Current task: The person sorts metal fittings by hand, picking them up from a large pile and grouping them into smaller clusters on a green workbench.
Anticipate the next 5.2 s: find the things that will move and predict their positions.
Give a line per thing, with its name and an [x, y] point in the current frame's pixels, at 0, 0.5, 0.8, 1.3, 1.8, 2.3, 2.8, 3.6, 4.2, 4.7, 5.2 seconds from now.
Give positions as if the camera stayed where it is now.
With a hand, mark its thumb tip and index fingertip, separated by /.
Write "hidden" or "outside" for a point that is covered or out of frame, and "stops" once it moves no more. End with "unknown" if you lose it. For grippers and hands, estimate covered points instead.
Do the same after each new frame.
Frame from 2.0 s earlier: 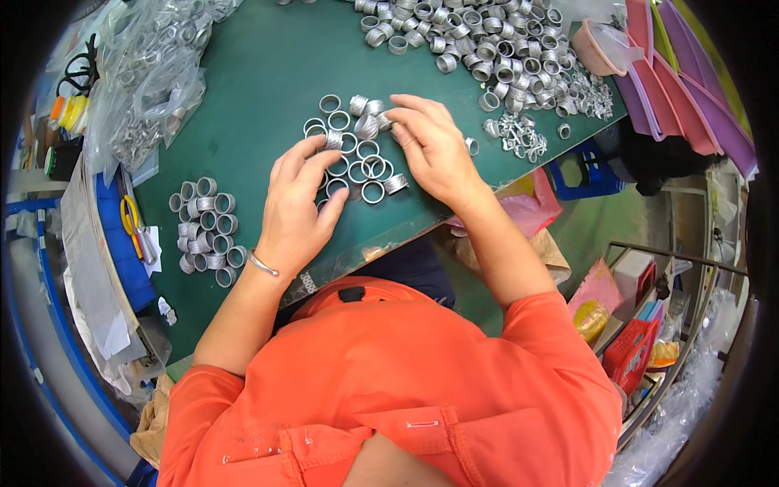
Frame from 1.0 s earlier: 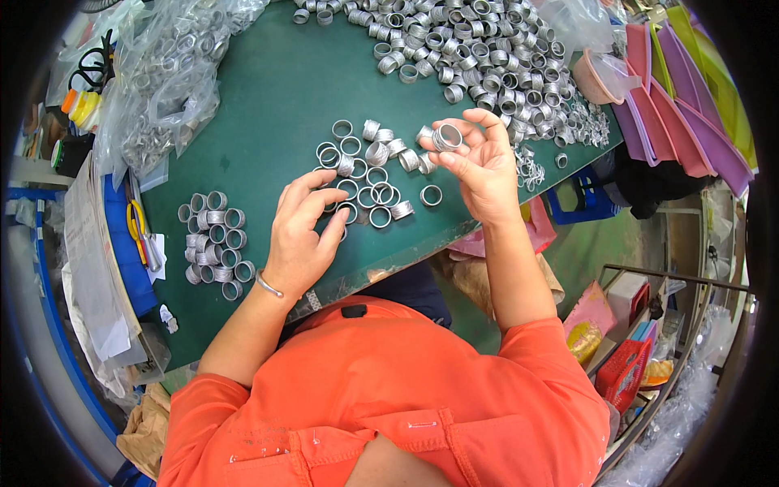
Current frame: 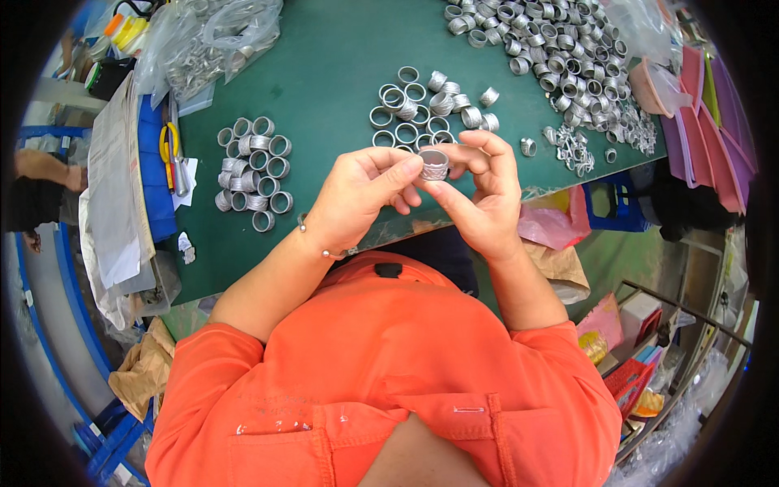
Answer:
silver metal ring: hidden [391, 173] [391, 173] [388, 180] [399, 195] [403, 198] [358, 182] [296, 161] stops
silver metal ring: [438, 166] [438, 166] [437, 167] [428, 184] [423, 191] [424, 188] [425, 184] [407, 200] [553, 205] hidden hidden
silver metal ring: [490, 156] [490, 156] [490, 156] [490, 156] [490, 156] [490, 156] [490, 156] [490, 156] [490, 156] [494, 162] [438, 201]
left hand: [415, 163]/[424, 162] [278, 163]/[271, 143] [292, 169]/[287, 157] [386, 192]/[380, 183] [388, 208]/[382, 171] [395, 215]/[391, 177] [303, 176]/[312, 164] [407, 216]/[396, 179] [381, 198]/[384, 178] [387, 200]/[393, 185] [436, 216]/[425, 165]
right hand: [433, 186]/[460, 139] [482, 164]/[484, 156] [444, 184]/[445, 174] [432, 198]/[435, 189] [403, 214]/[409, 182] [406, 212]/[421, 178] [440, 189]/[443, 178] [421, 208]/[430, 174] [557, 206]/[563, 204] [490, 172]/[497, 168] [447, 211]/[459, 191]

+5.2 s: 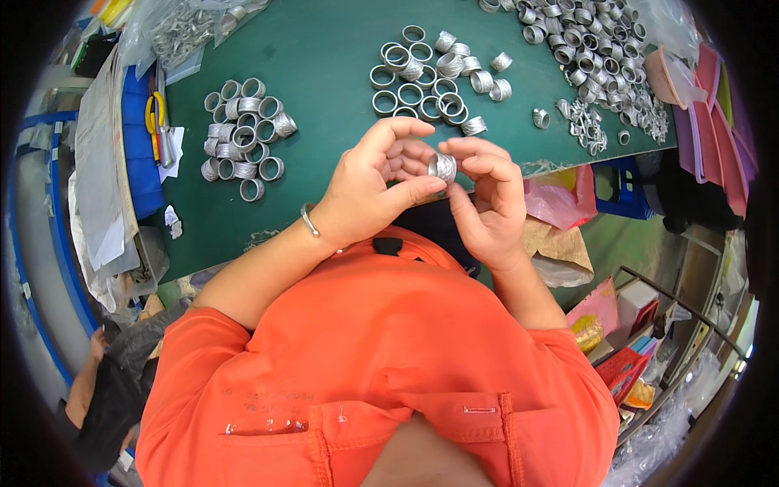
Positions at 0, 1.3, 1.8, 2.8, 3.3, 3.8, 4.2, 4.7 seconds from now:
silver metal ring: [443, 167] [283, 82] stops
silver metal ring: [473, 125] [475, 144] [448, 160] [267, 98] hidden hidden hidden hidden
silver metal ring: [450, 105] [450, 105] [450, 105] [456, 108] [437, 146] [262, 81] hidden hidden
silver metal ring: [455, 113] [455, 113] [455, 113] [455, 113] [455, 113] [459, 108] [463, 123] [414, 145]
left hand: [439, 185]/[427, 129] [347, 118]/[349, 93] [434, 180]/[444, 142] [271, 101]/[272, 80] [423, 156]/[420, 134] [267, 71]/[275, 64] [254, 68]/[256, 61] [424, 157]/[417, 121]
right hand: [451, 180]/[465, 158] [476, 138]/[472, 127] [454, 157]/[444, 143] [442, 127]/[464, 117] [427, 169]/[458, 134] [470, 112]/[478, 107] [467, 118]/[458, 117] [441, 150]/[432, 148]

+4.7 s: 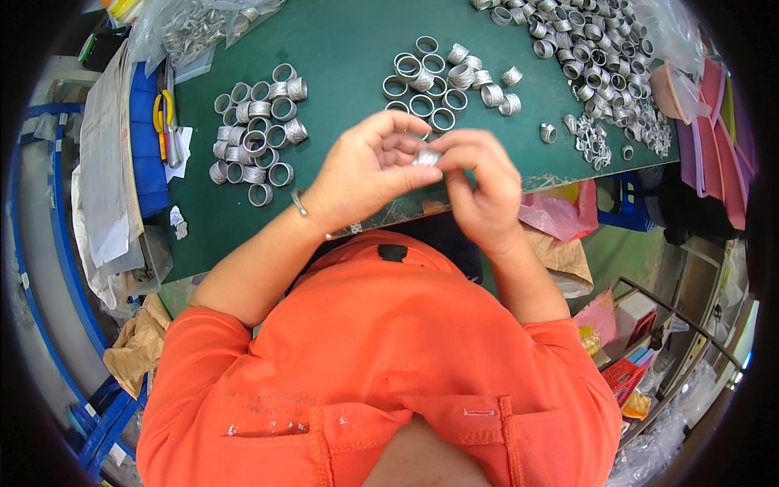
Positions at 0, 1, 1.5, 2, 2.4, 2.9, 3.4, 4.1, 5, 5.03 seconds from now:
silver metal ring: [442, 119] [433, 151] [265, 114] hidden hidden hidden hidden hidden hidden hidden
silver metal ring: [417, 129] [417, 129] [422, 135] [423, 153] [459, 161] hidden hidden hidden hidden hidden
silver metal ring: [510, 105] [510, 105] [510, 105] [510, 105] [510, 105] [510, 105] [512, 126] [452, 132] [330, 61] [305, 47]
silver metal ring: [511, 75] [511, 75] [511, 75] [511, 75] [511, 75] [511, 75] [511, 75] [510, 77] [352, 55] [326, 38]
left hand: [436, 170]/[429, 134] [414, 168]/[415, 120] [269, 115]/[267, 102] [402, 176]/[402, 136] [405, 175]/[406, 145] [388, 150]/[392, 130] [409, 159]/[413, 141] [451, 118]/[454, 111] [345, 72]/[344, 39] [325, 60]/[322, 29]
right hand: [451, 164]/[443, 161] [451, 158]/[450, 131] [417, 150]/[427, 139] [429, 172]/[438, 121] [459, 175]/[470, 141] [573, 178]/[584, 170] [518, 124]/[511, 118] [519, 92]/[519, 76] [498, 111]/[495, 95] [498, 110]/[496, 97]

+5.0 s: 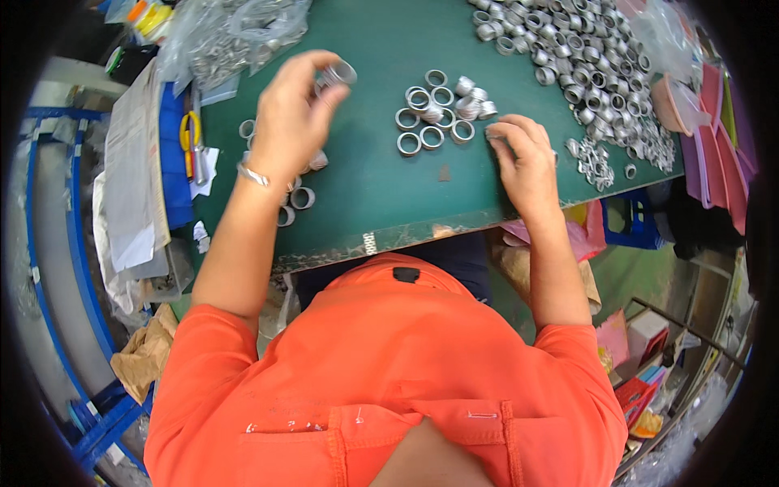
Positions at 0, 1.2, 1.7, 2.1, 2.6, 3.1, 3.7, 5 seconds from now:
silver metal ring: [342, 73] [283, 104] hidden hidden hidden hidden hidden hidden
silver metal ring: [493, 133] [493, 120] [449, 160] [556, 214] hidden hidden hidden hidden
left hand: [342, 94]/[339, 65] [290, 106]/[285, 90] [451, 182]/[450, 141] [427, 190]/[428, 176] [342, 266]/[343, 259] [275, 358]/[279, 360] [293, 337]/[297, 339] [295, 344]/[298, 345]
right hand: [500, 138]/[499, 125] [497, 119]/[492, 109] [456, 154]/[447, 147] [554, 218]/[553, 220] [537, 266]/[531, 269] [516, 181]/[515, 170] [507, 164]/[505, 156] [471, 126]/[477, 113]

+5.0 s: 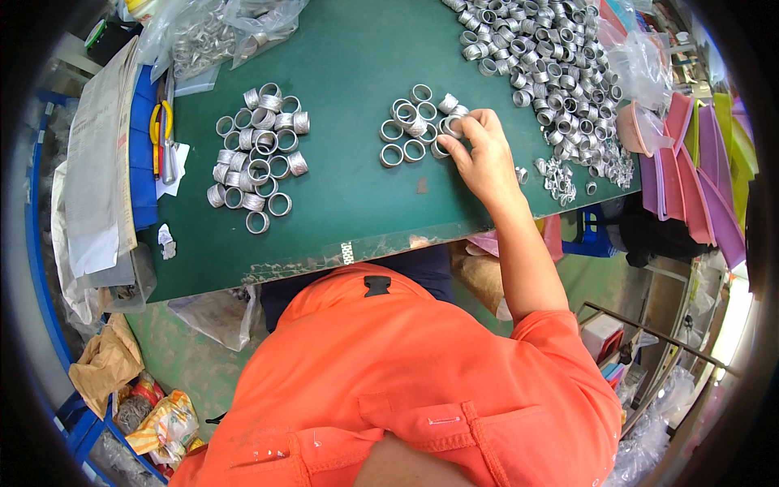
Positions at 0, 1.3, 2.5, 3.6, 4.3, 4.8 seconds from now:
silver metal ring: [441, 147] [441, 147] [441, 147] [435, 149] [435, 171] [395, 179]
silver metal ring: [459, 112] [459, 112] [459, 112] [281, 84] hidden hidden
left hand: [257, 355]/[259, 356] [267, 112]/[263, 105] [253, 94]/[254, 72] [297, 95]/[289, 80] [345, 128]/[343, 110] [394, 201]/[395, 144]
right hand: [449, 141]/[456, 129] [456, 146]/[460, 138] [554, 212]/[560, 206] [434, 163]/[446, 152] [447, 180]/[445, 152] [426, 150]/[425, 140]

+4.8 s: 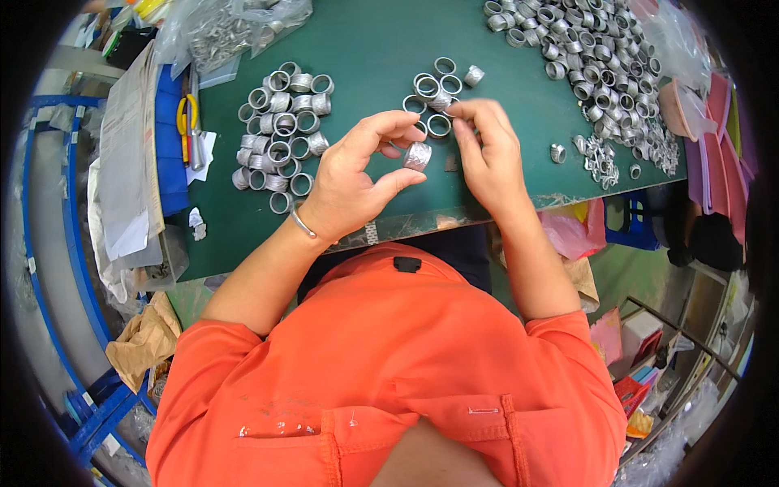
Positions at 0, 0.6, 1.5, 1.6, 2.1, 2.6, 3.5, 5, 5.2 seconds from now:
silver metal ring: [417, 156] [435, 165] hidden hidden hidden hidden hidden hidden hidden
silver metal ring: [427, 86] [427, 86] [472, 119] [472, 127] [442, 147] [438, 148] [432, 148] hidden hidden
silver metal ring: [460, 109] [460, 109] [460, 109] [460, 109] [474, 118] [473, 135] [482, 133] [462, 141] [466, 143]
silver metal ring: [438, 125] [438, 125] [438, 125] [438, 125] [438, 125] [438, 125] [438, 125] [419, 131] [418, 126]
left hand: [418, 179]/[414, 119] [429, 181]/[429, 122] [366, 104]/[371, 88] [409, 121]/[418, 99] [442, 165]/[447, 121] [437, 168]/[434, 106] [417, 153]/[413, 138] [421, 147]/[424, 128] [413, 140]/[417, 120]
right hand: [453, 125]/[451, 115] [435, 169]/[438, 148] [475, 132]/[480, 126] [483, 136]/[478, 131] [472, 137]/[472, 125] [468, 149]/[486, 110] [506, 135]/[480, 138] [475, 148]/[465, 121] [489, 141]/[470, 132]

